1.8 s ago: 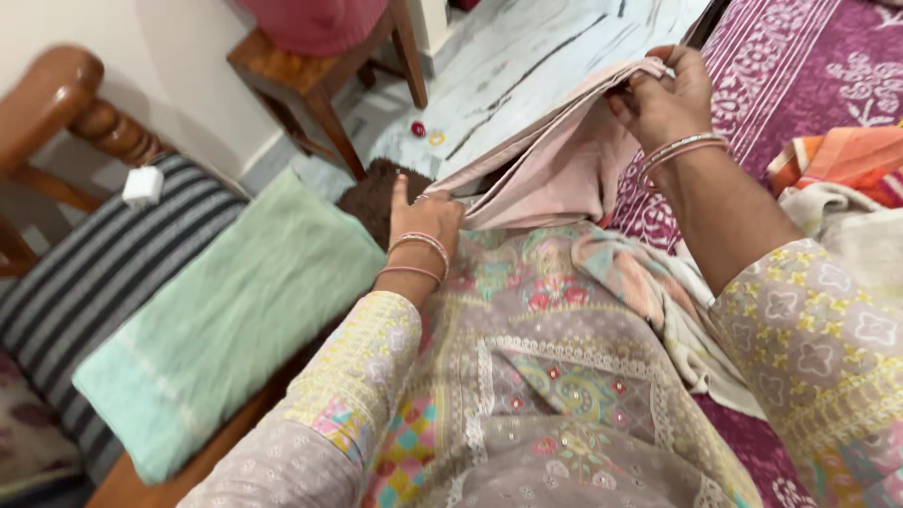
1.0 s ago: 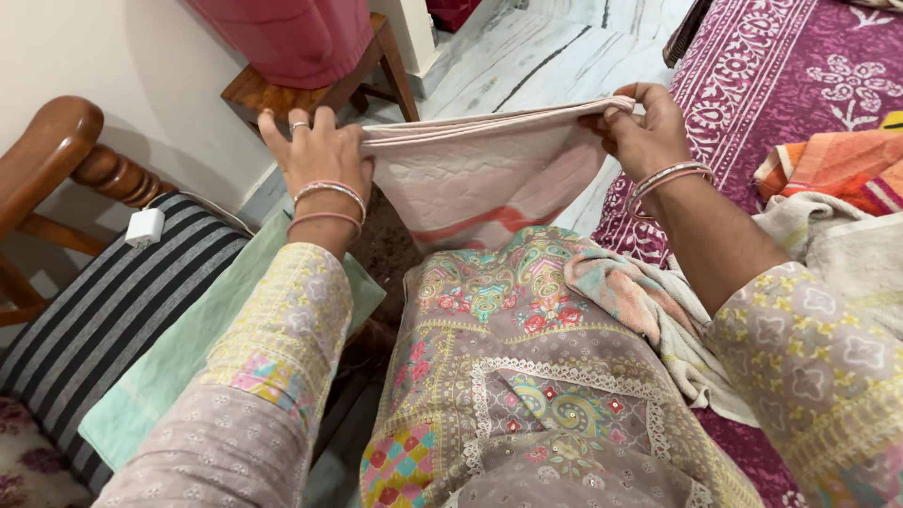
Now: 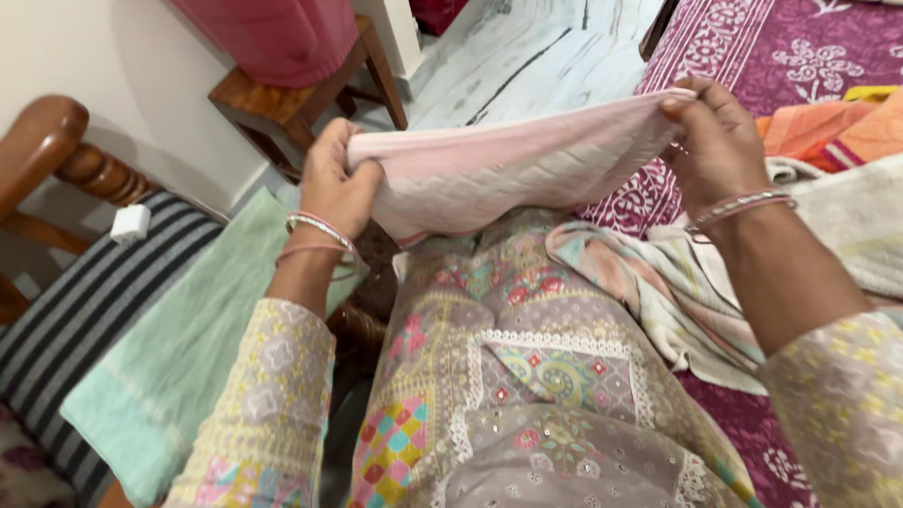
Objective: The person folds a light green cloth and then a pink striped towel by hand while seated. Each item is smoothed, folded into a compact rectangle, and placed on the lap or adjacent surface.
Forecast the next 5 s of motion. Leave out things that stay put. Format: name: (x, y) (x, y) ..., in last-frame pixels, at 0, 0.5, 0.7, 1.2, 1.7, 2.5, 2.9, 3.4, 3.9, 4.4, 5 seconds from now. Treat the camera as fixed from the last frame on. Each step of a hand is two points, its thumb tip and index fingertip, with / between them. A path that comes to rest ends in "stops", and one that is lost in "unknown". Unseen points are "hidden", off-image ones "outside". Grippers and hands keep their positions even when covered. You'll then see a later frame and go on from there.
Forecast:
pink towel with coral stripes: (501, 172) (517, 266) (519, 262) (515, 249) (545, 162) (580, 309) (567, 378) (516, 311) (515, 313) (499, 311) (492, 311)
left hand: (370, 165)/(367, 149) (451, 351)/(435, 283) (430, 325)/(422, 282) (411, 296)/(411, 262) (390, 167)/(393, 153) (383, 287)/(411, 319) (396, 357)/(428, 364) (401, 295)/(381, 274) (395, 351)/(390, 306) (372, 353)/(376, 311) (372, 358)/(374, 319)
right hand: (674, 104)/(672, 95) (618, 296)/(612, 243) (627, 301)/(617, 231) (618, 248)/(598, 208) (671, 131)/(662, 105) (743, 249)/(714, 239) (706, 320)/(677, 316) (613, 286)/(599, 275) (632, 325)/(620, 306) (635, 298)/(589, 294) (569, 354)/(563, 322)

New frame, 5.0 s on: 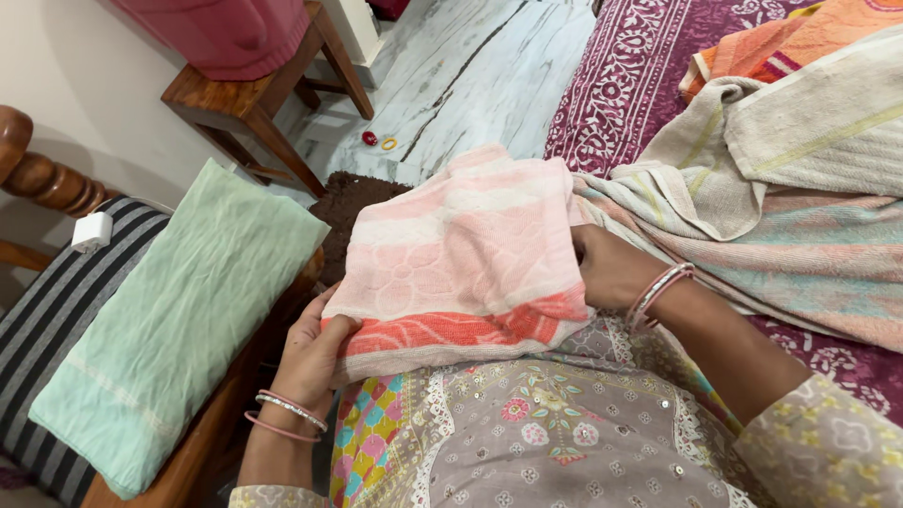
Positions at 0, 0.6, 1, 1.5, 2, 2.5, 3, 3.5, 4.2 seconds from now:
pink towel with coral stripes: (463, 261) (477, 258) (491, 278) (483, 281) (484, 280) (477, 277) (478, 222) (474, 252) (465, 256)
left hand: (354, 320)/(353, 287) (341, 324)/(341, 282) (363, 345)/(370, 339) (350, 362)/(358, 347) (357, 358)/(324, 298) (348, 324)/(324, 266) (322, 280)/(343, 281) (320, 279)/(352, 293) (351, 304)/(349, 318)
right hand: (539, 288)/(532, 263) (595, 243)/(577, 217) (631, 253)/(610, 251) (598, 272)/(587, 223) (621, 286)/(608, 231) (572, 240)/(570, 173) (607, 203)/(597, 185) (580, 197)/(590, 217) (573, 220)/(595, 214)

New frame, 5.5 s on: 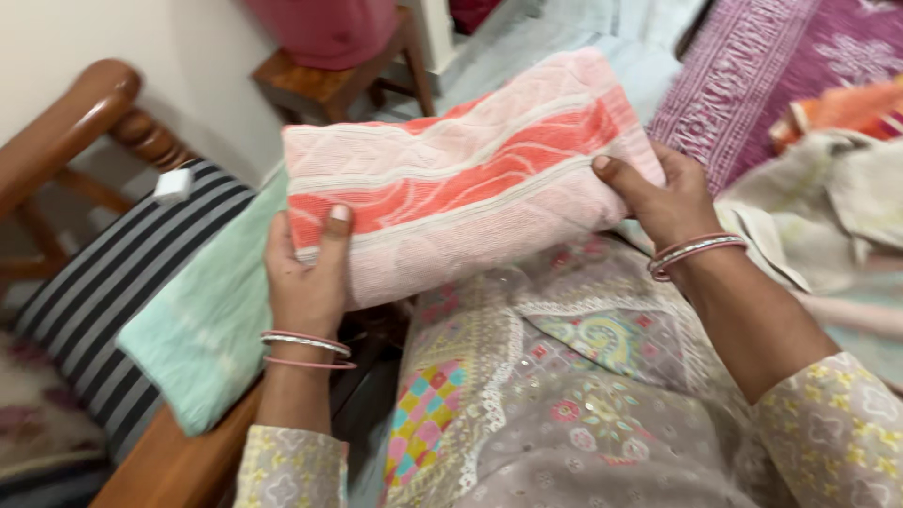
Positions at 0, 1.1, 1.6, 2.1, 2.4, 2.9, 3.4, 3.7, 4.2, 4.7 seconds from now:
pink towel with coral stripes: (466, 186) (274, 214) (264, 201) stops
cream towel with pastel stripes: (818, 219) (818, 219) (818, 219) (818, 219) (818, 219) (895, 210) outside (808, 172) (820, 199) (700, 207)
left hand: (341, 205)/(331, 203) (189, 296)/(150, 306) (366, 223)/(315, 184) (646, 217)/(647, 175) (670, 237)/(670, 198) (679, 243)/(706, 177) (604, 204)/(600, 200) (437, 139)/(438, 140) (628, 219)/(644, 192) (408, 158)/(425, 166)
right hand: (601, 160)/(600, 148) (406, 169)/(414, 157) (573, 174)/(576, 164) (778, 245)/(780, 232) (758, 260)/(754, 248) (684, 251)/(691, 245) (652, 241)/(661, 226) (706, 229)/(709, 207) (647, 214)/(655, 193) (745, 217)/(729, 181)

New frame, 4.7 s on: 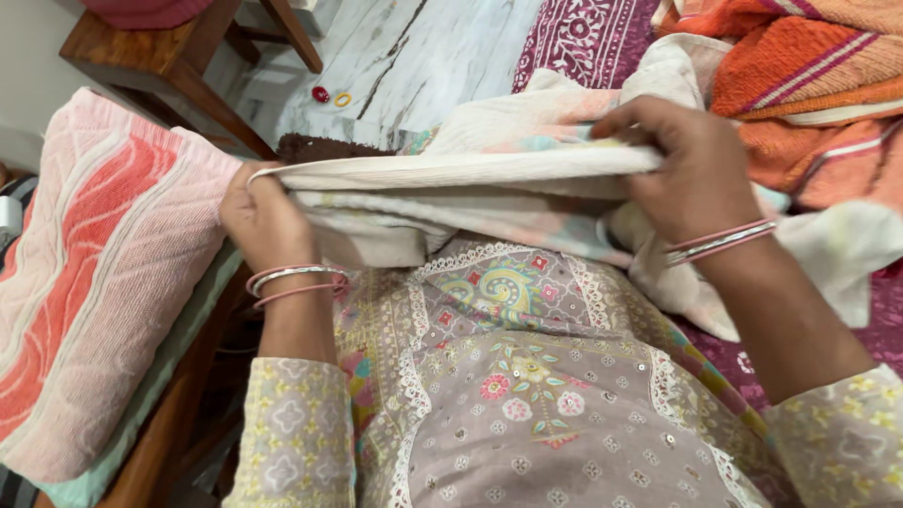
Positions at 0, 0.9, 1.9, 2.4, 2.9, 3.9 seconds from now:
cream towel with pastel stripes: (564, 176) (588, 191) (555, 177) (604, 171) (658, 169) (683, 134)
left hand: (264, 172)/(288, 177) (259, 204)/(279, 202) (427, 172)/(437, 184) (497, 199)/(505, 193) (466, 203)/(443, 205) (486, 130)/(492, 104)
right hand: (628, 161)/(605, 126) (879, 114)/(870, 90) (568, 143)/(583, 148) (501, 207)/(481, 183) (895, 29)/outside (822, 86)/(876, 21)

